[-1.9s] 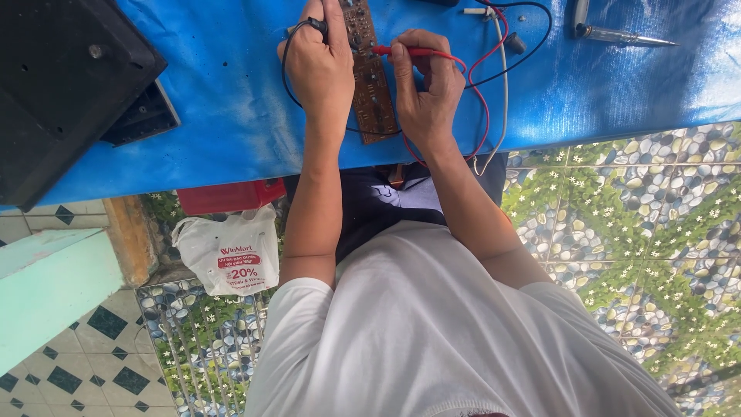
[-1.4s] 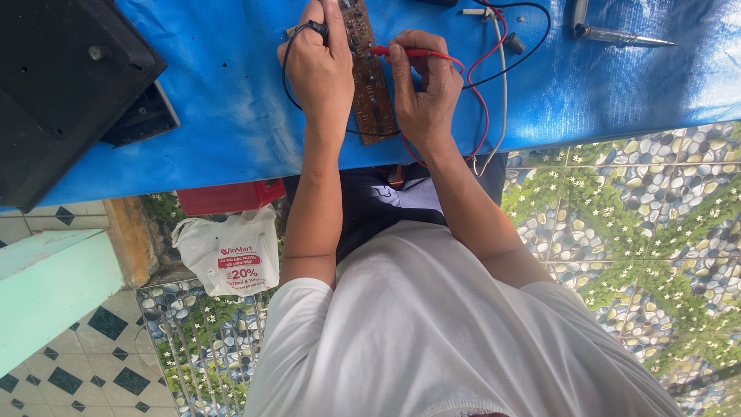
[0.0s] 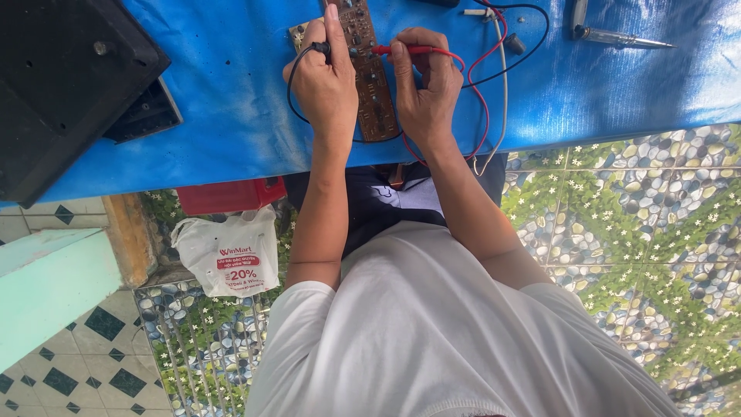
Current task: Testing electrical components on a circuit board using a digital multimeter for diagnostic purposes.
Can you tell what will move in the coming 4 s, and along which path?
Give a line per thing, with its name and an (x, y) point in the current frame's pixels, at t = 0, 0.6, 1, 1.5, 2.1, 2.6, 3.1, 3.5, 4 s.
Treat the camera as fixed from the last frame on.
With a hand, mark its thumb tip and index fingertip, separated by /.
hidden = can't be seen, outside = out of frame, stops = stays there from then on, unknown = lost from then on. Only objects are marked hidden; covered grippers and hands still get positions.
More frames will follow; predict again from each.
red multimeter probe: (408, 50) (407, 50) (409, 50) (414, 29) (407, 22) (395, 10) (390, 16) stops
black multimeter probe: (328, 47) (336, 54) (334, 53) (329, 51) (324, 52) (299, 49) (306, 43) stops
left hand: (337, 25)/(343, 18) (346, 28)/(350, 29) (345, 29)/(350, 34) (337, 27)/(347, 34) (334, 26)/(345, 42) (301, 22)/(321, 45) (311, 17)/(324, 43) stops
right hand: (396, 48)/(401, 39) (396, 48)/(400, 38) (401, 48)/(406, 38) (404, 33)/(410, 18) (396, 24)/(401, 6) (386, 15)/outside (378, 17)/(382, 6) stops

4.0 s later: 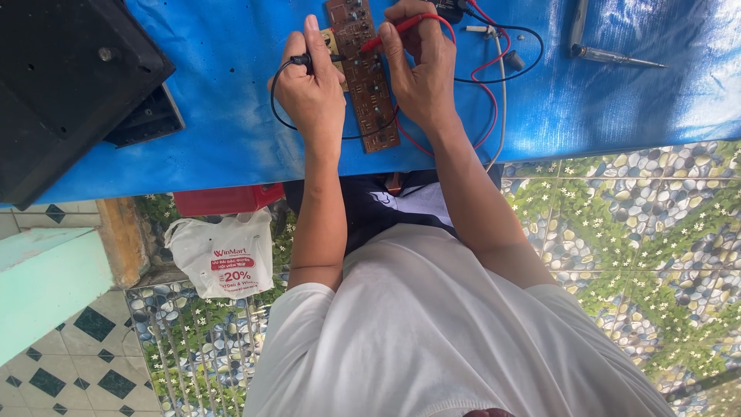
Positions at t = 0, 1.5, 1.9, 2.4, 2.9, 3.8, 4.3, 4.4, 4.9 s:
red multimeter probe: (395, 30) (407, 22) (407, 22) (410, 22) (409, 26) (380, 37) (380, 46) (380, 47) (418, 48)
black multimeter probe: (313, 59) (319, 43) (328, 32) (330, 35) (326, 43) (321, 41) stops
left hand: (317, 35)/(332, 57) (326, 21)/(342, 43) (335, 12)/(347, 23) (337, 11)/(347, 26) (331, 19)/(347, 45) (326, 16)/(338, 40) (323, 17)/(334, 24) (323, 16)/(335, 28) (323, 18)/(336, 37)
right hand: (385, 33)/(390, 19) (392, 26)/(397, 14) (393, 24)/(398, 13) (394, 25)/(400, 13) (394, 29)/(400, 15) (368, 36)/(363, 23) (364, 40)/(359, 32) (364, 41)/(359, 32) (394, 34)/(381, 10)

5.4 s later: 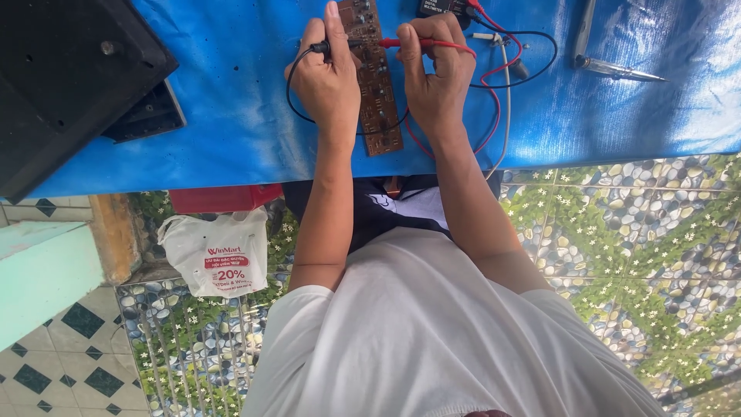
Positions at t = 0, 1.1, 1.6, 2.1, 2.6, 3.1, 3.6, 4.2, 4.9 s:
red multimeter probe: (418, 43) (420, 43) (419, 43) (418, 43) (417, 43) (434, 55) (400, 74) (397, 76) (422, 75)
right hand: (404, 33)/(403, 34) (404, 33)/(403, 34) (403, 34)/(402, 35) (402, 36)/(401, 35) (401, 36)/(401, 35) (422, 41)/(411, 45) (382, 59)/(372, 46) (381, 57)/(372, 40) (452, 58)/(416, 32)

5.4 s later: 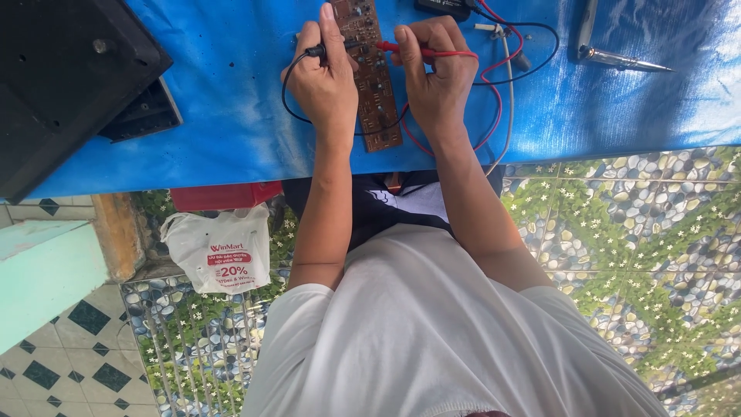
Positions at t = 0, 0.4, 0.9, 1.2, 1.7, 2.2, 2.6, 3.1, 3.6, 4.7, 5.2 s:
red multimeter probe: (419, 51) (413, 49) (414, 54) (412, 54) (423, 58) (421, 57) (423, 54) (426, 48) (425, 47) (426, 40) (428, 38)
black multimeter probe: (326, 49) (325, 51) (328, 56) (325, 55) (330, 61) (335, 60) (343, 70) (344, 57) (346, 56) (346, 32) (343, 31)
left hand: (333, 25)/(345, 45) (331, 28)/(345, 40) (335, 31)/(346, 48) (330, 28)/(344, 50) (335, 34)/(347, 54) (342, 33)/(354, 53) (351, 38)/(358, 48) (358, 30)/(362, 47) (357, 31)/(363, 49) (360, 3)/(363, 5) outside/(361, 14)
right hand: (400, 34)/(402, 42) (390, 41)/(396, 41) (392, 42)/(398, 48) (390, 41)/(396, 47) (405, 43)/(407, 55) (403, 41)/(408, 57) (406, 38)/(409, 52) (411, 34)/(413, 41) (408, 34)/(410, 41) (408, 27)/(410, 31) (411, 23)/(412, 28)

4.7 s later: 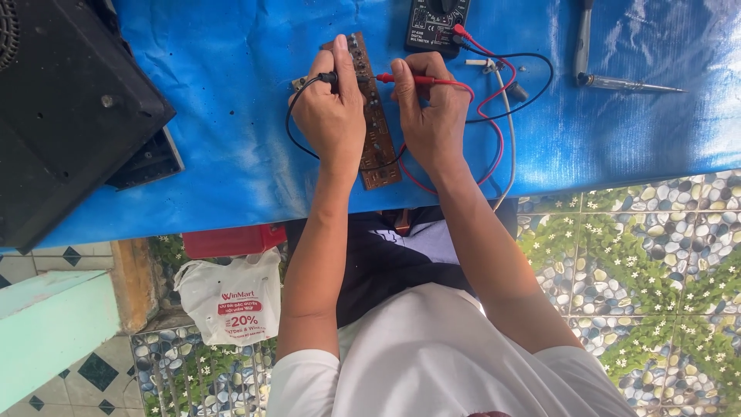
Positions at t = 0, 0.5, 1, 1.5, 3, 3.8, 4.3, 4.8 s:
red multimeter probe: (415, 80) (416, 78) (413, 77) (411, 75) (411, 73) (410, 64) stops
black multimeter probe: (335, 78) (330, 76) (320, 70) (315, 67) (329, 66) (319, 57) stops
left hand: (344, 50)/(351, 53) (336, 44)/(348, 60) (322, 35)/(342, 78) (321, 35)/(338, 58) (336, 37)/(346, 54) (325, 27)/(341, 56) stops
right hand: (395, 68)/(398, 73) (397, 65)/(400, 70) (397, 62)/(393, 69) (394, 64)/(397, 72) (392, 60)/(395, 67) (391, 50)/(393, 58) stops

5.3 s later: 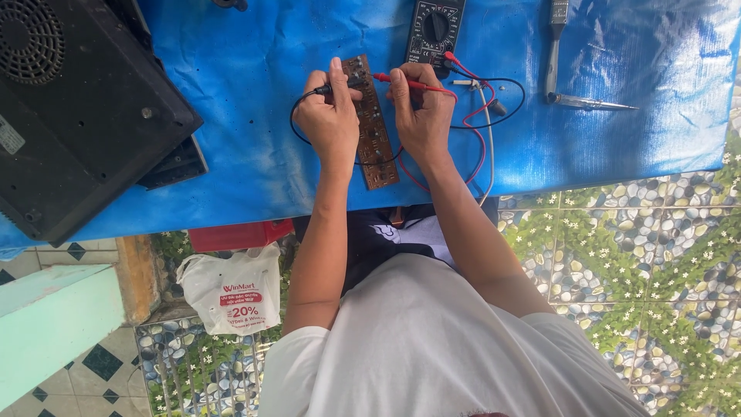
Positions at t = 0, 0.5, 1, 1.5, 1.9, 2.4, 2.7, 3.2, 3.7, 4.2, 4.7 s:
red multimeter probe: (409, 83) (406, 83) (394, 76) (393, 74) (394, 76) (391, 70) (390, 71) (390, 71) (386, 76) (379, 80) (379, 80)
black multimeter probe: (332, 88) (333, 93) (318, 83) (325, 79) (326, 81) (319, 74) stops
left hand: (336, 66)/(347, 81) (338, 73)/(350, 89) (318, 64)/(333, 80) (329, 59)/(338, 79) (330, 58)/(339, 79) (323, 53)/(334, 75) (328, 50)/(337, 71) stops
right hand: (393, 75)/(393, 76) (391, 76)/(391, 78) (376, 66)/(378, 70) (376, 66)/(378, 70) (377, 67)/(378, 71) (372, 63)/(373, 63) (372, 63)/(373, 64) (372, 64)/(373, 65) (369, 69)/(370, 65) (363, 74)/(364, 70) (362, 75)/(364, 69)

